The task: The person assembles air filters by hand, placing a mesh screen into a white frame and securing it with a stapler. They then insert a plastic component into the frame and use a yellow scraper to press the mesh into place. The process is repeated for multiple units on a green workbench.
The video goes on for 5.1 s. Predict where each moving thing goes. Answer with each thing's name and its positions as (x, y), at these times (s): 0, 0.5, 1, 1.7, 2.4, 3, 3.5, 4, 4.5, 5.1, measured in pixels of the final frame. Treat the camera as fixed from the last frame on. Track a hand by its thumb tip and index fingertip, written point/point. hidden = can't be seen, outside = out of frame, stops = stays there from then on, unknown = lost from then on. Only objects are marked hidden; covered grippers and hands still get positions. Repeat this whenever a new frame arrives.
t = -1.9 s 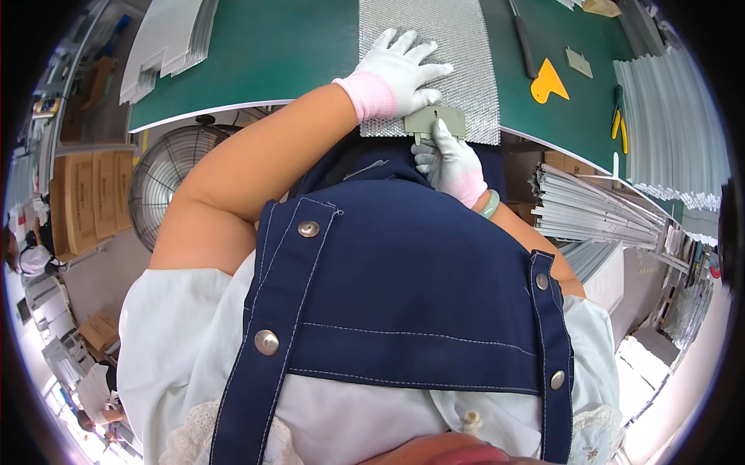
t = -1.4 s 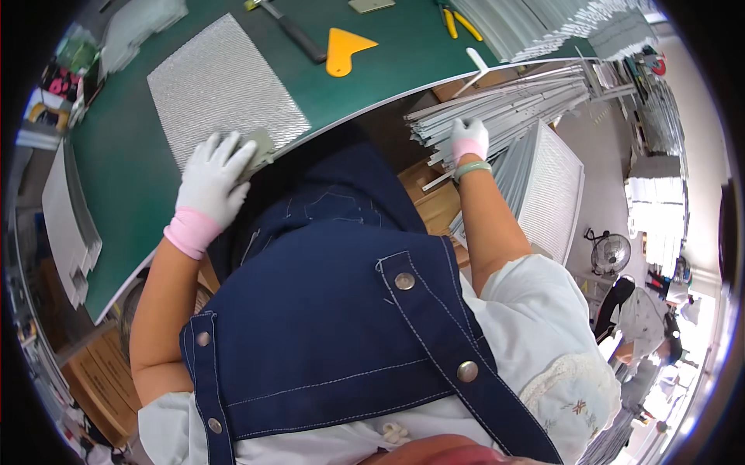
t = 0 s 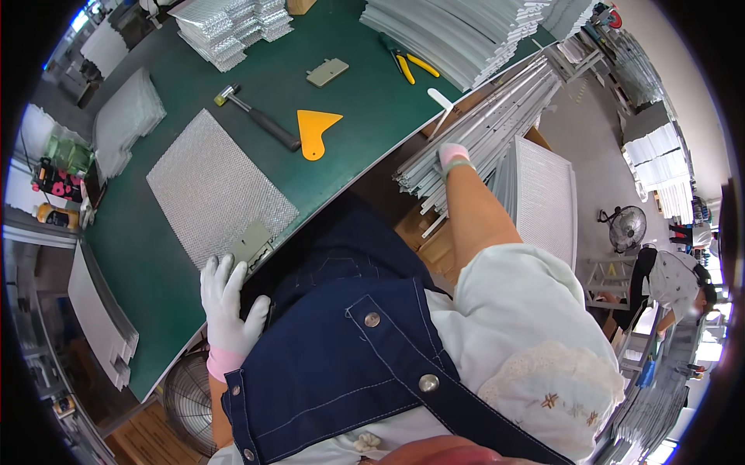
silver mesh sheet: (216, 191) (216, 191) (216, 191) (216, 191) (216, 191) (216, 191) (216, 191) (216, 191) (216, 191) (223, 216)
gray-green plastic latch: (251, 243) (251, 243) (251, 243) (251, 243) (251, 243) (251, 243) (251, 243) (251, 243) (251, 243) (258, 273)
white metal frame strip: hidden hidden hidden (460, 148) (281, 383) (294, 276) (312, 299) (311, 304) (303, 294) (291, 292)
left hand: (261, 299)/(239, 265) (268, 297)/(248, 259) (270, 324)/(248, 289) (287, 317)/(270, 277) (91, 311)/(107, 293) (215, 281)/(209, 280) (237, 305)/(250, 301) (247, 321)/(255, 315) (243, 307)/(242, 295) (223, 305)/(224, 286)
right hand: (437, 162)/(437, 160) (442, 170)/(443, 174) (441, 179)/(453, 181) (445, 146)/(436, 152) (466, 191)/(453, 137) (288, 195)/(288, 171) (325, 236)/(325, 210) (320, 240)/(319, 236) (310, 226)/(313, 224) (307, 224)/(305, 224)

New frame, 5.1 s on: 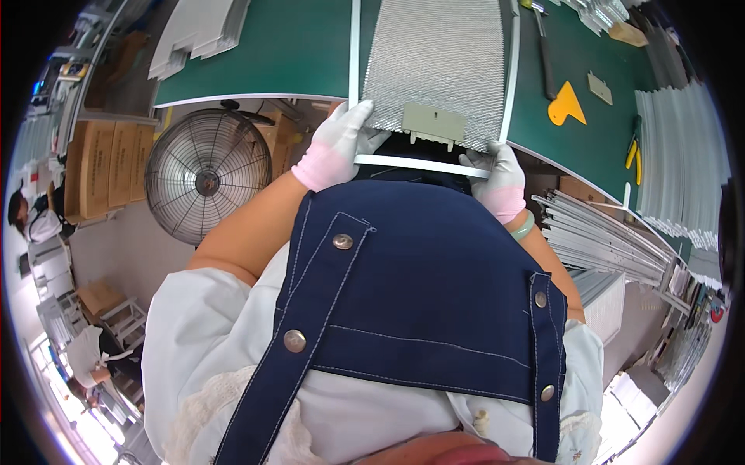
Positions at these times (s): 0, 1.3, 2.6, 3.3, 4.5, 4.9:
silver mesh sheet: (439, 56) (428, 75) (443, 73) (441, 75) (437, 52) (443, 34)
gray-green plastic latch: (433, 123) (418, 137) (438, 139) (434, 143) (422, 186) (409, 196)
white metal frame strip: (424, 165) (421, 160) (434, 161) (429, 161) (420, 205) (417, 210)
left hand: (366, 106)/(379, 96) (375, 115)/(379, 117) (394, 129)/(405, 131) (384, 113)/(392, 109) (357, 7)/outside outside
right hand: (491, 142)/(486, 138) (470, 146)/(462, 150) (492, 138)/(484, 132) (499, 138)/(487, 133) (505, 142)/(492, 116) (513, 153)/(499, 111)

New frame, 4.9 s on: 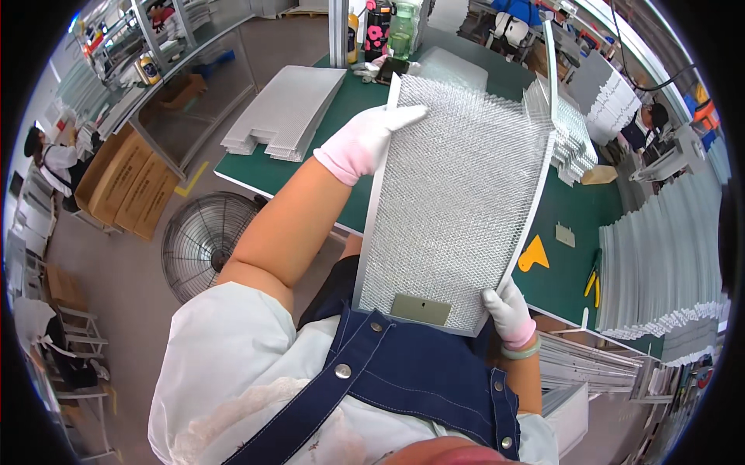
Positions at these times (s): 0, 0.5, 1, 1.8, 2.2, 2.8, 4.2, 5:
silver mesh sheet: (454, 203) (486, 208) (462, 295) (445, 286) (446, 290) (437, 289) (433, 286) (474, 258)
gray-green plastic latch: (420, 309) (520, 316) (530, 347) (527, 336) (527, 340) (522, 338) (514, 345) (517, 354)
white metal frame strip: (417, 324) (524, 328) (543, 353) (537, 345) (534, 350) (529, 350) (517, 363) (522, 192)
left hand: (421, 109)/(436, 110) (414, 193)/(424, 157) (510, 253)/(549, 227) (479, 237)/(468, 219) (478, 230)/(462, 213) (444, 227)/(434, 216) (406, 206)/(399, 197) (398, 293)/(396, 277)
right hand: (487, 291)/(481, 263) (565, 272)/(553, 247) (542, 293)/(534, 273) (516, 256)/(529, 257) (501, 241)/(517, 250) (485, 239)/(498, 244) (444, 220)/(454, 221) (529, 218)/(527, 221)

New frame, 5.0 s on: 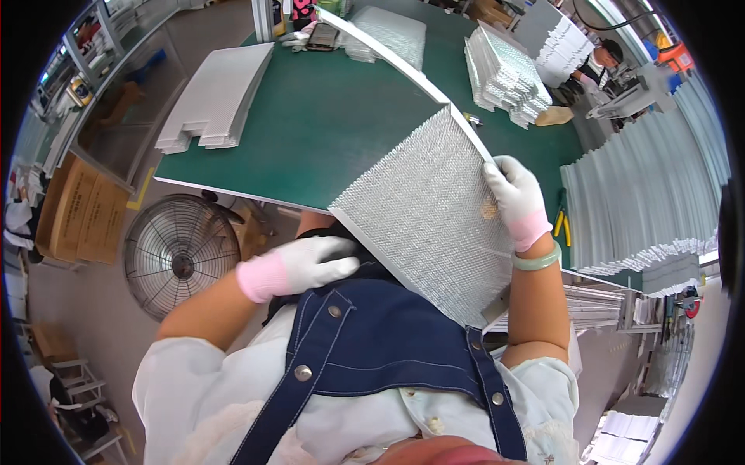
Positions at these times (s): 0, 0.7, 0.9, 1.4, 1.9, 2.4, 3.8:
silver mesh sheet: (433, 215) (428, 281) (407, 295) (507, 164) (448, 114) (452, 112) (448, 98)
gray-green plastic latch: (496, 308) (415, 232) (389, 208) (397, 196) (407, 181) (419, 175) (398, 176)
white metal frame strip: (475, 139) (389, 200) (388, 200) (508, 215) (404, 188) (417, 183) (394, 183)
left hand: (358, 266)/(354, 248) (380, 271)/(397, 253) (353, 317)/(375, 298) (438, 158)/(429, 143) (432, 49)/(418, 46) (428, 49)/(429, 37) (412, 25)/outside
right hand: (486, 166)/(484, 169) (456, 257)/(449, 235) (443, 275)/(437, 253) (439, 223)/(441, 206) (538, 114)/(539, 99) (540, 92)/(579, 66) (525, 81)/(517, 56)

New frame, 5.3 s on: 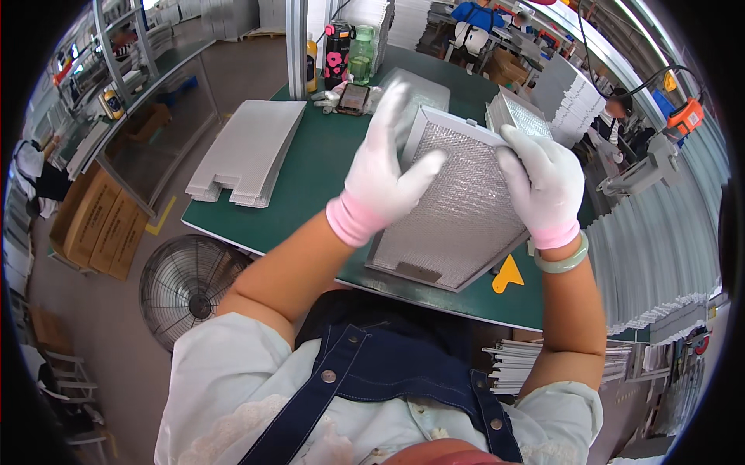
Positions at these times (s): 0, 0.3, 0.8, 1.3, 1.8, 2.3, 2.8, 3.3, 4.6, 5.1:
silver mesh sheet: (456, 203) (506, 177) (438, 201) (444, 188) (446, 197) (439, 193) (454, 184) (473, 192) (471, 197) (468, 196)
gray-green plastic latch: (418, 273) (418, 225) (416, 161) (428, 162) (429, 165) (423, 163) (443, 153) (463, 160) (459, 163) (459, 164)
white metal frame strip: (413, 280) (547, 131) (441, 168) (452, 163) (461, 174) (450, 174) (460, 163) (486, 163) (488, 172) (488, 177)
small mallet with black handle: (505, 264) (505, 264) (495, 222) (536, 221) (554, 282) (547, 271) (527, 263) stops
orange power screwdriver with gray screw feeder: (658, 153) (658, 153) (658, 153) (658, 153) (658, 153) (658, 153) (658, 153) (615, 163) (572, 202) (572, 208)
left hand: (440, 150)/(403, 89) (484, 134)/(505, 94) (498, 282)/(492, 255) (499, 287)/(497, 252) (500, 280)/(502, 249) (494, 279)/(492, 252) (488, 287)/(494, 261) (508, 278)/(508, 258) (517, 272)/(524, 251) (520, 271)/(525, 247)
right hand: (503, 149)/(506, 129) (559, 186)/(567, 161) (490, 253)/(495, 239) (526, 228)/(526, 225) (576, 294)/(568, 271) (551, 287)/(549, 259) (629, 174)/(639, 169) (679, 126)/(671, 120) (628, 152)/(607, 140) (624, 153)/(600, 136)

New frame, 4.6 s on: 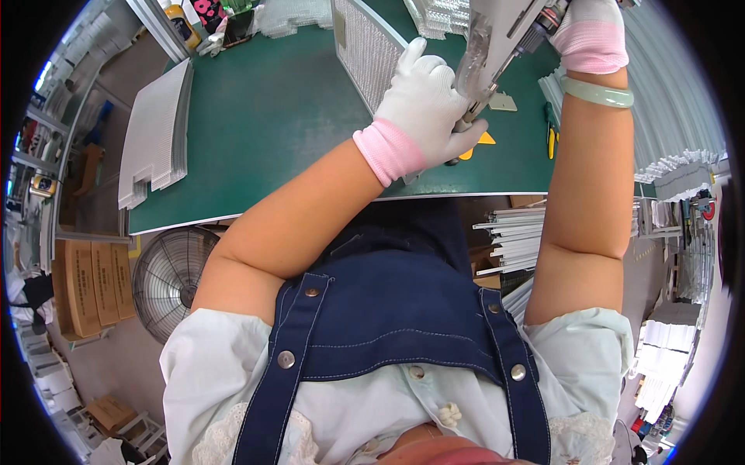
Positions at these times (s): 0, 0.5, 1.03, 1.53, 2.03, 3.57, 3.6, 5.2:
silver mesh sheet: (372, 58) (369, 59) (362, 49) (330, 168) (456, 194) (466, 197) (465, 197) (425, 222)
gray-green plastic latch: (340, 28) (340, 29) (336, 24) (289, 107) (471, 163) (490, 168) (490, 168) hidden
white metal frame strip: (382, 23) (385, 28) (367, 15) (289, 93) (476, 145) (495, 153) (495, 153) (413, 206)
orange power screwdriver with gray screw feeder: (512, 26) (507, 30) (557, 13) (593, 32) (592, 72) (631, 95) (632, 97) outside
left hand: (469, 128)/(470, 100) (473, 126)/(469, 95) (451, 132)/(456, 105) (278, 113)/(258, 111) (414, 144)/(410, 120) (446, 166)/(452, 138) (446, 166)/(454, 136) (391, 224)/(382, 203)

